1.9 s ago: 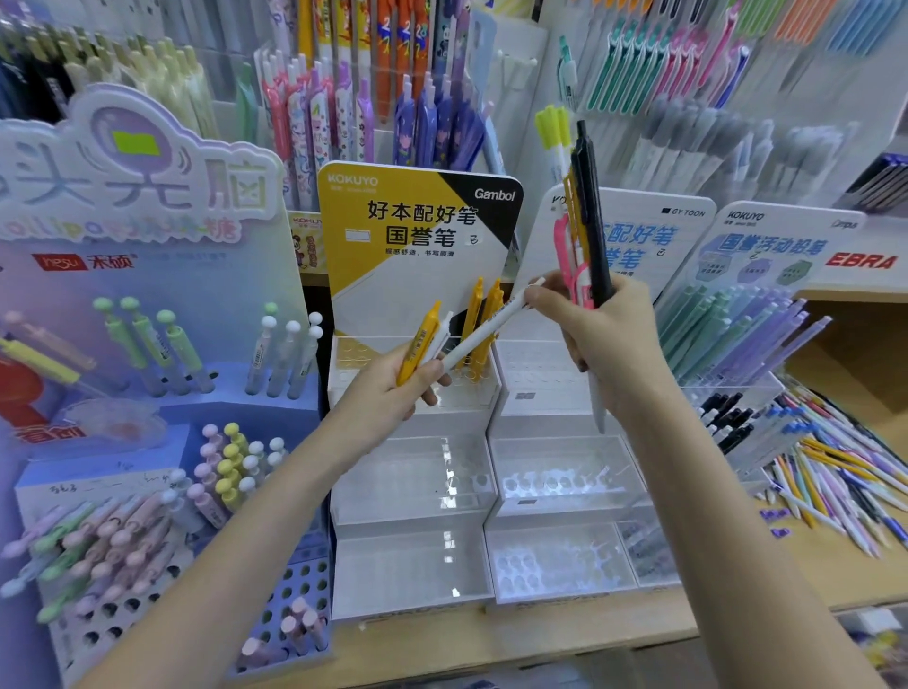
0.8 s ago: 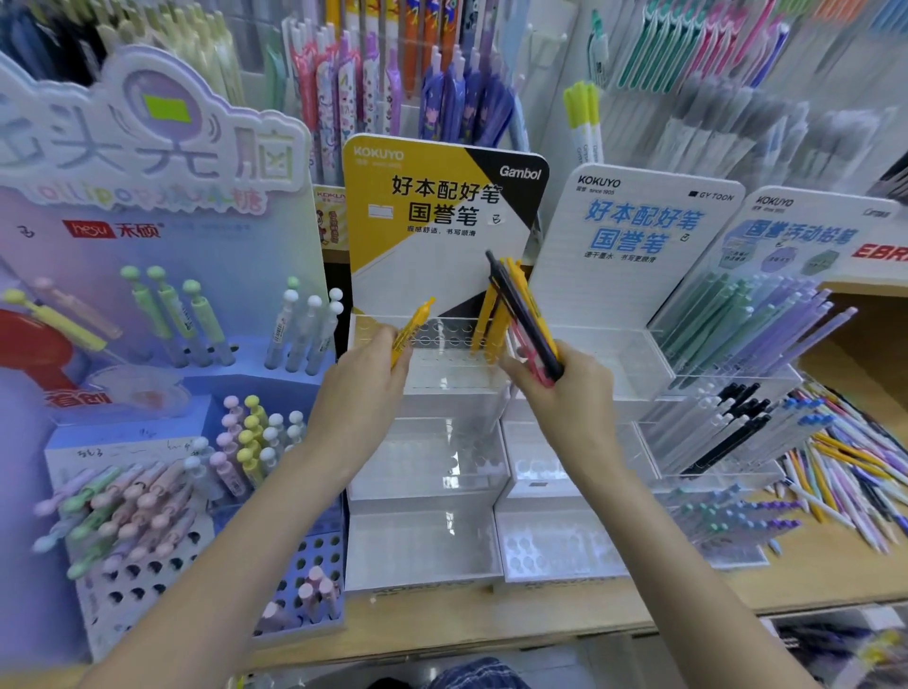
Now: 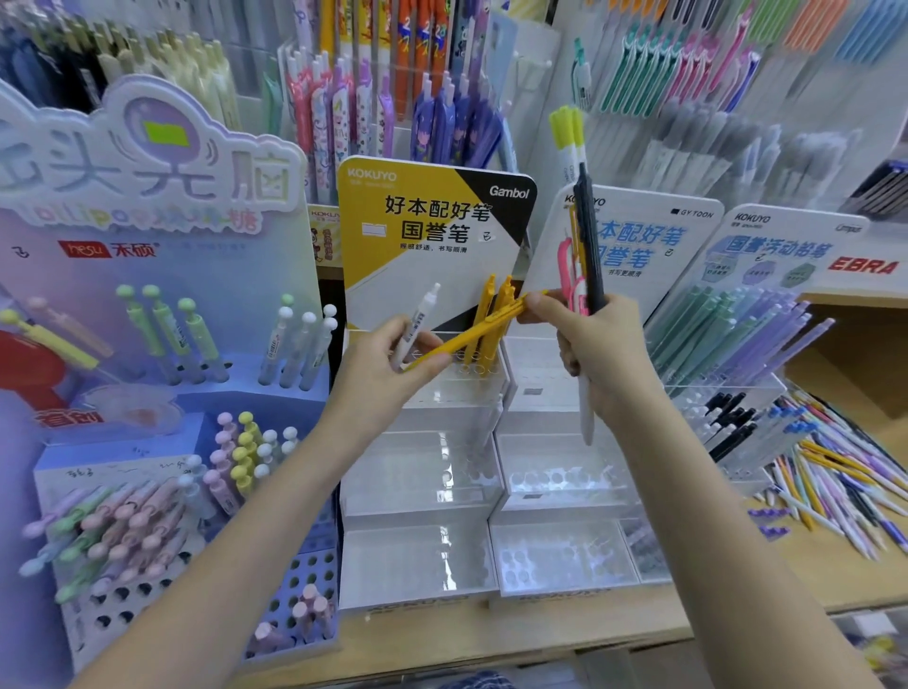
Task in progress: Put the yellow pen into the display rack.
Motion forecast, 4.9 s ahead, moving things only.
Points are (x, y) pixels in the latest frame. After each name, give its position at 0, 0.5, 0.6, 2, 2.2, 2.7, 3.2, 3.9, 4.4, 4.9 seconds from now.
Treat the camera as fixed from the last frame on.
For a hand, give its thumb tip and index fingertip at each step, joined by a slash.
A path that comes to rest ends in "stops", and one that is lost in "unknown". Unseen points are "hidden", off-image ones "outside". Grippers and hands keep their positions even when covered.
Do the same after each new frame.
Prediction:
yellow pen: (468, 335) (480, 294) (476, 293) (464, 323) stops
white pen: (416, 325) (408, 349) (409, 344) (414, 344) (412, 340) (503, 395) (495, 415) (482, 429) stops
yellow pen: (576, 249) hidden hidden hidden (440, 247) (560, 281) (490, 327) (455, 361) (481, 347) (403, 319)
black pen: (589, 244) (526, 198) (509, 195) (443, 250) (440, 258) (581, 283) (486, 339) (449, 371) (480, 358) (548, 362)
white pen with pink clip: (567, 277) (521, 237) (507, 233) hidden hidden (572, 328) hidden hidden hidden hidden
left hand: (450, 350)/(442, 348) (409, 350)/(396, 367) (409, 345)/(395, 362) (411, 347)/(397, 372) (410, 342)/(394, 368) (442, 437)/(443, 393) (401, 432)/(418, 385) (400, 432)/(417, 383) (434, 391)/(433, 364) (400, 292)/(405, 296)
right hand: (529, 296)/(530, 308) (501, 267)/(506, 272) (496, 263)/(505, 271) (479, 269)/(482, 256) (479, 267)/(483, 257) (538, 355)/(547, 362) (494, 370)/(505, 372) (470, 386)/(481, 372) (473, 392)/(497, 384) (540, 394)/(553, 406)

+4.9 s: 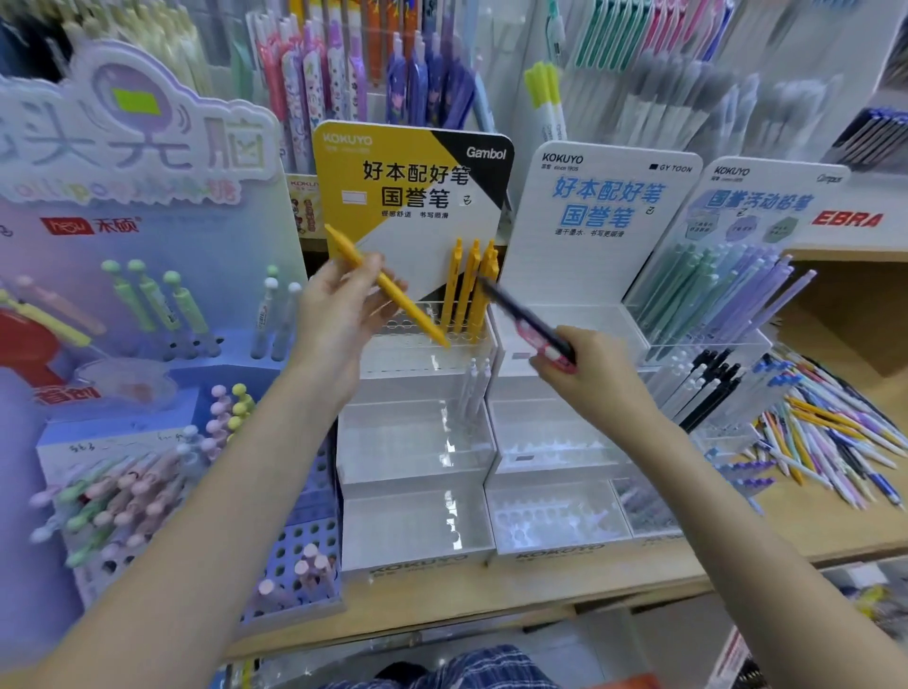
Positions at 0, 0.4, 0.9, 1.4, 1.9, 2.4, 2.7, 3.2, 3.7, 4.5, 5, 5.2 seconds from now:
yellow pen: (387, 286) (452, 340) (471, 273) (454, 293) stops
black pen: (532, 322) (530, 208) (515, 148) (446, 211) (486, 286) (508, 316) (673, 253) (666, 231) (670, 211) (602, 256) (676, 257) (670, 251)
white pen with pink clip: hidden (515, 258) (510, 198) (470, 244) (482, 329) (402, 311) (473, 352) (448, 358) (473, 364) (483, 358) (553, 330) (567, 330)
white pen with pink clip: hidden (547, 323) (536, 344) (527, 365) (518, 384) (548, 405) (589, 338) (568, 314) (657, 277) (621, 306) (628, 294) (628, 294)
left hand: (382, 257)/(386, 260) (482, 322)/(488, 317) (395, 345)/(410, 322) (395, 343)/(411, 320) (451, 303)/(464, 296) (375, 251)/(389, 255) (528, 343)/(526, 358) (526, 339)/(520, 322) (552, 335)/(539, 326) (559, 326)/(543, 327) (605, 328)/(594, 257) (621, 331)/(618, 266)
right hand: (526, 355)/(539, 366) (480, 285)/(486, 288) (490, 226)/(482, 221) (457, 253)/(465, 256) (488, 305)/(456, 345) (505, 341)/(483, 359) (656, 244)/(629, 290) (637, 270)/(615, 283) (674, 225)/(681, 250) (647, 269)/(632, 253) (620, 297)/(618, 307) (620, 297)/(620, 304)

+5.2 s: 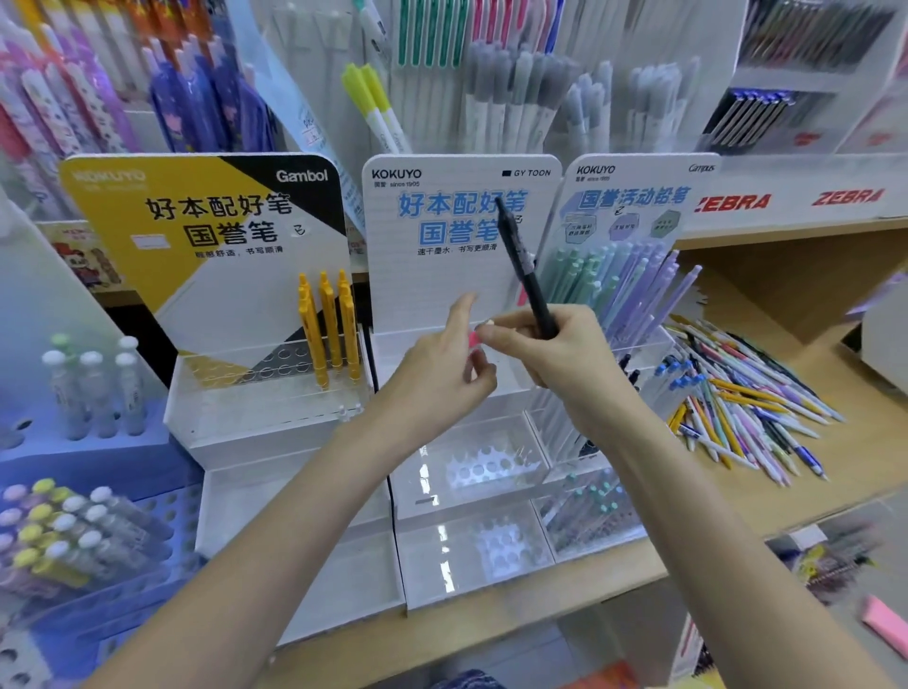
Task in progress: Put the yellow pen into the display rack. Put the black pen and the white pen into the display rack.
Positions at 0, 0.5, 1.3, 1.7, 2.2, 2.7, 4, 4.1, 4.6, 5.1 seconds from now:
black pen: (526, 270) (596, 210) (530, 248) (552, 268) (421, 478) (385, 544) (382, 538) stops
white pen with pink clip: (440, 362) (553, 296) (525, 316) stops
left hand: (495, 360)/(487, 286) (450, 368)/(445, 335) (422, 375)/(437, 337) (428, 367)/(434, 334) (414, 419)/(413, 417) (305, 523)/(324, 487) (293, 531)/(319, 494) (294, 530)/(320, 493) (541, 528)/(547, 506) (719, 507)/(709, 477)
right hand: (480, 326)/(482, 333) (588, 234)/(581, 269) (543, 267)/(548, 287) (543, 282)/(562, 315) (406, 465)/(424, 460) (399, 520)/(393, 530) (391, 541)/(395, 562) (388, 550)/(399, 572) (659, 545)/(655, 536) (771, 491)/(776, 464)

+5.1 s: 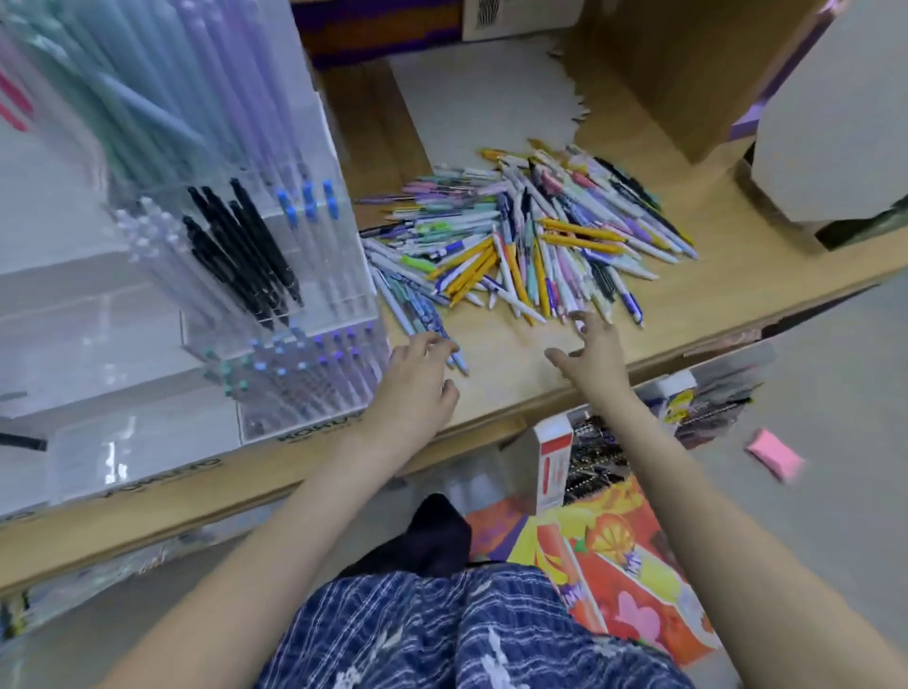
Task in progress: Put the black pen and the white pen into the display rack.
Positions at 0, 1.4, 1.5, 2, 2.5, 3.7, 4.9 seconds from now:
black pen: hidden hidden hidden hidden (541, 148) (281, 206) outside
bunch of yellow pens: (470, 269) (470, 269) (470, 269) (474, 254) (445, 241) (164, 263) outside
white pen: hidden hidden hidden hidden hidden (123, 152) outside
pale blue mechanical pencil: hidden hidden hidden hidden hidden (275, 305) outside
white pen with blue clip: hidden hidden hidden hidden hidden (220, 273) outside
left hand: (443, 373)/(451, 340) (493, 252)/(466, 215) (495, 260)/(464, 218) (458, 260)/(448, 222) (429, 239)/(425, 214) (261, 212)/(253, 225) outside
right hand: (544, 349)/(566, 317) (530, 195)/(546, 188) (507, 199)/(535, 186) (503, 212)/(523, 187) (550, 157)/(557, 164) (331, 264)/(331, 288) outside

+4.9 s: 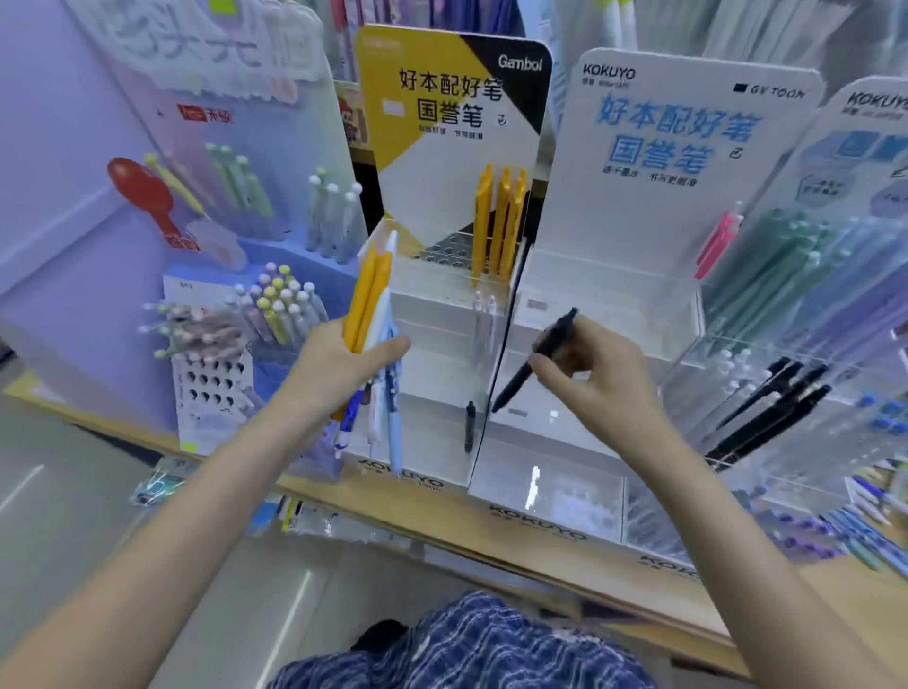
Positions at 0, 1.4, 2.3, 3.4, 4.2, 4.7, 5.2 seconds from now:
black pen: (535, 359) hidden (458, 425) stops
bunch of yellow pens: (360, 315) (350, 305) (419, 304) (382, 346) (391, 351) (412, 317) (351, 310)
blue patterned pen: hidden (388, 351) (567, 351) (503, 435) (490, 436) stops
white pen: (387, 284) (372, 280) (460, 279) (420, 328) (496, 383) (466, 383) (494, 328)
pale blue mechanical pencil: (392, 398) (376, 336) (446, 339) (387, 394) (403, 400) (426, 364) (376, 354)
white pen with blue clip: (362, 376) (361, 337) (426, 341) (374, 391) (388, 393) (407, 363) (359, 347)
left hand: (407, 334)/(382, 355) (393, 307)/(390, 311) (464, 309)/(459, 320) (413, 360)/(408, 365) (429, 371)/(430, 373) (449, 341)/(452, 344) (382, 321)/(381, 312)
right hand: (530, 356)/(538, 355) (371, 382)/(382, 380) (576, 352)/(572, 351) (496, 430)/(499, 454) (526, 389)/(521, 384) (454, 407)/(464, 400) (497, 325)/(491, 346)

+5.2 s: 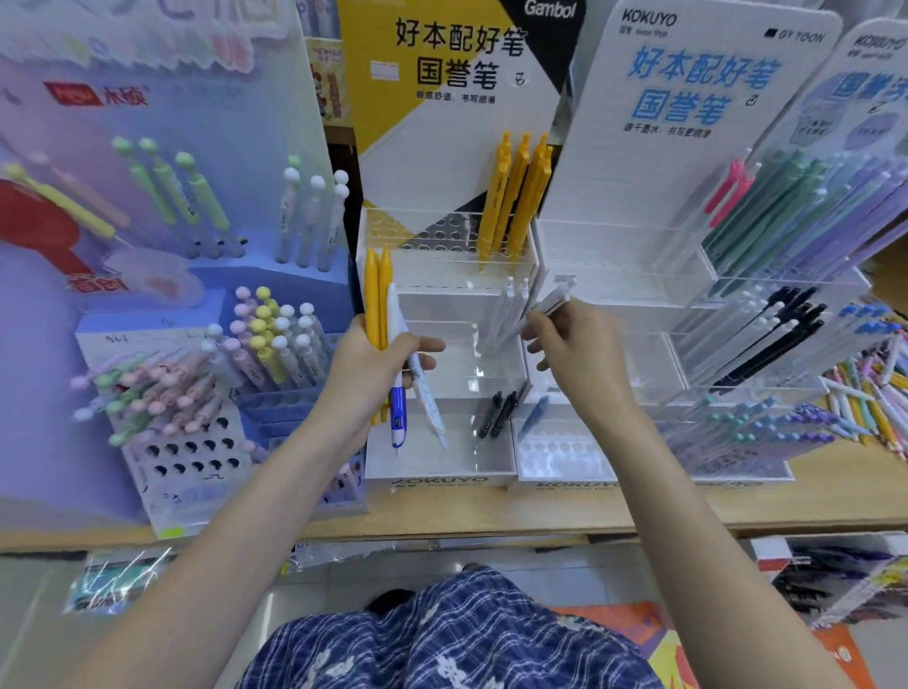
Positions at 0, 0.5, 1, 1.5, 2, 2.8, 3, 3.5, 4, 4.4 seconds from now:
bunch of yellow pens: (377, 327) (371, 330) (357, 315) (454, 339) (522, 359) (564, 389) (576, 387) (513, 346) (444, 310) (435, 293)
white pen: (532, 313) (500, 297) (490, 309) stops
pale blue mechanical pencil: (417, 369) (409, 369) (406, 335) (573, 344) (703, 431) hidden hidden hidden hidden hidden
white pen with blue clip: (396, 367) (388, 366) (381, 340) (461, 375) (524, 397) (563, 429) (566, 432) (603, 407) (618, 255) (593, 161)
left hand: (413, 331)/(412, 321) (407, 328)/(418, 330) (400, 299)/(411, 303) (498, 353)/(497, 352) (555, 349)/(566, 363) (602, 396)/(594, 414) (606, 403)/(604, 414) (548, 359)/(550, 363) (471, 302)/(483, 322) (452, 276)/(473, 296)
right hand: (537, 309)/(529, 331) (494, 313)/(489, 325) (434, 356)/(439, 359) (613, 336)/(594, 346) (713, 423)/(704, 438) (635, 380)/(631, 388) (597, 378)/(610, 393) (632, 423)/(631, 407) (637, 233)/(635, 237) (619, 124)/(621, 132)

